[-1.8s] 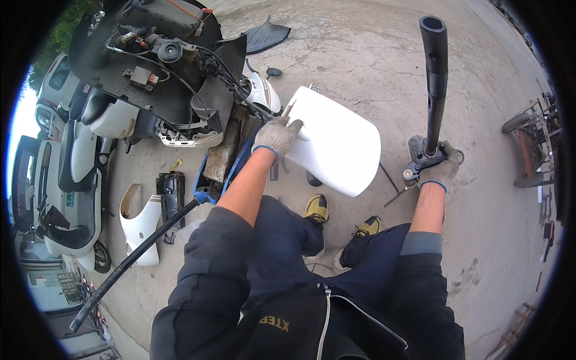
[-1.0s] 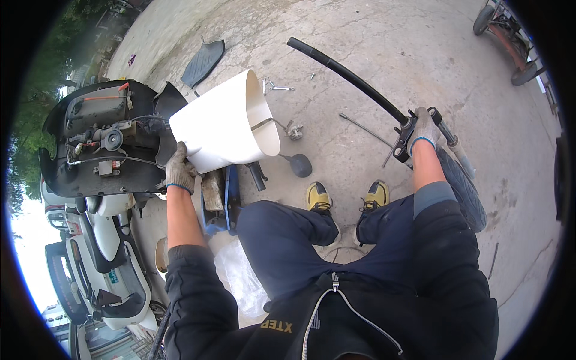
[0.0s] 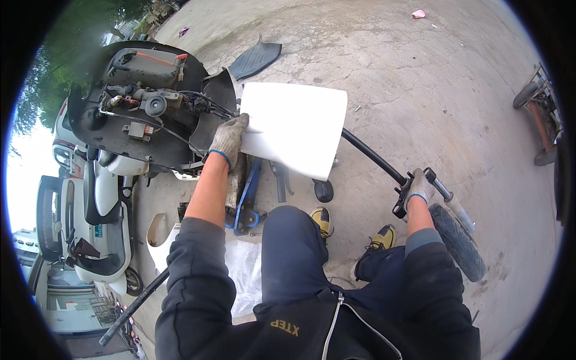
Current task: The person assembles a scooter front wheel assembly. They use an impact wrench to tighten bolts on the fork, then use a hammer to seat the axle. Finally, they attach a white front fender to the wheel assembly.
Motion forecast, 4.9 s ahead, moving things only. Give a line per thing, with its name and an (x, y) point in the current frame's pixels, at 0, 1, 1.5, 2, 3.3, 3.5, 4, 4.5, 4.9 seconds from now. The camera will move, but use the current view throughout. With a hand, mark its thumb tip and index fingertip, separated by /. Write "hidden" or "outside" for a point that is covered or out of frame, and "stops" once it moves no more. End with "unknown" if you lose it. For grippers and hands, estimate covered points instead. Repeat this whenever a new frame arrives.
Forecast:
white front fender: (292, 126) (287, 128) (314, 153) (318, 154) (300, 166) (302, 152) (309, 148) (314, 149) (309, 153)
front fork and wheel assembly: (432, 200) (405, 198) (407, 201) (408, 201) (394, 175) (388, 178) (391, 169) (387, 175) (384, 193)
left hand: (246, 114)/(248, 120) (236, 123)/(238, 125) (274, 130)/(272, 135) (274, 127)/(284, 135) (250, 142)/(259, 140) (252, 139)/(264, 136) (256, 140)/(261, 144) (283, 158)/(286, 157) (335, 177)/(332, 167)
right hand: (417, 171)/(416, 175) (364, 160)/(362, 167) (364, 157)/(362, 166) (358, 171)/(361, 170) (363, 156)/(358, 158) (345, 170)/(351, 162) (360, 158)/(347, 162) (417, 189)/(412, 188) (476, 215)/(472, 210)

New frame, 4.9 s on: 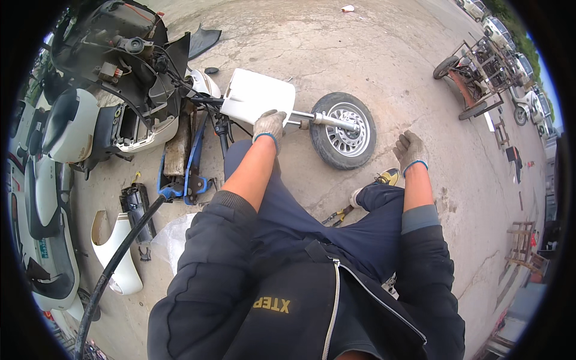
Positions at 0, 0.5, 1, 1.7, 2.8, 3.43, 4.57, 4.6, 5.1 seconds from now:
white front fender: (258, 98) (258, 103) (259, 104) (248, 98) (249, 128) (239, 114) (233, 106) (233, 106) (232, 114)
front fork and wheel assembly: (326, 124) (321, 125) (327, 133) (315, 128) (307, 143) (290, 120) (287, 125) (287, 125) (285, 137)
left hand: (283, 114)/(278, 111) (306, 119)/(301, 133) (298, 115)/(302, 117) (286, 101)/(287, 104) (268, 125)/(273, 126) (254, 117)/(257, 120) (252, 110)/(244, 116) (254, 112)/(246, 118) (248, 127)/(240, 132)
right hand: (408, 131)/(404, 133) (376, 135)/(376, 138) (362, 120)/(376, 125) (336, 109)/(344, 106) (321, 102)/(323, 111) (293, 79)/(300, 87) (265, 89)/(260, 86) (265, 88)/(259, 86) (273, 94)/(271, 96)

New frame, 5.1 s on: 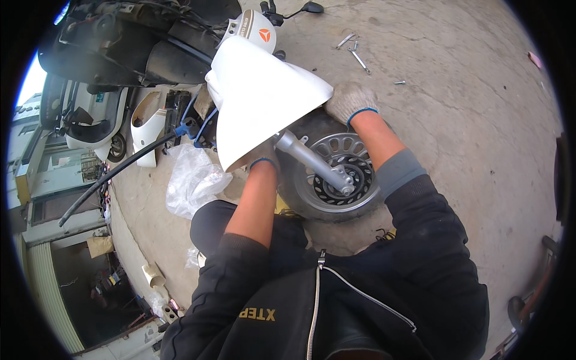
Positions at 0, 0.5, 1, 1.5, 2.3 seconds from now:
white front fender: (259, 97) (257, 97) (249, 86) (245, 82) (243, 100)
front fork and wheel assembly: (313, 162) (314, 161) (309, 159) (330, 158) (316, 160)
left hand: (273, 123)/(266, 119) (268, 113)/(263, 109) (235, 138)/(227, 128) (208, 110)/(216, 117) (231, 114)/(230, 118)
right hand: (334, 99)/(337, 95) (324, 90)/(331, 92) (297, 81)/(309, 87) (250, 105)/(251, 100) (287, 156)/(292, 132)

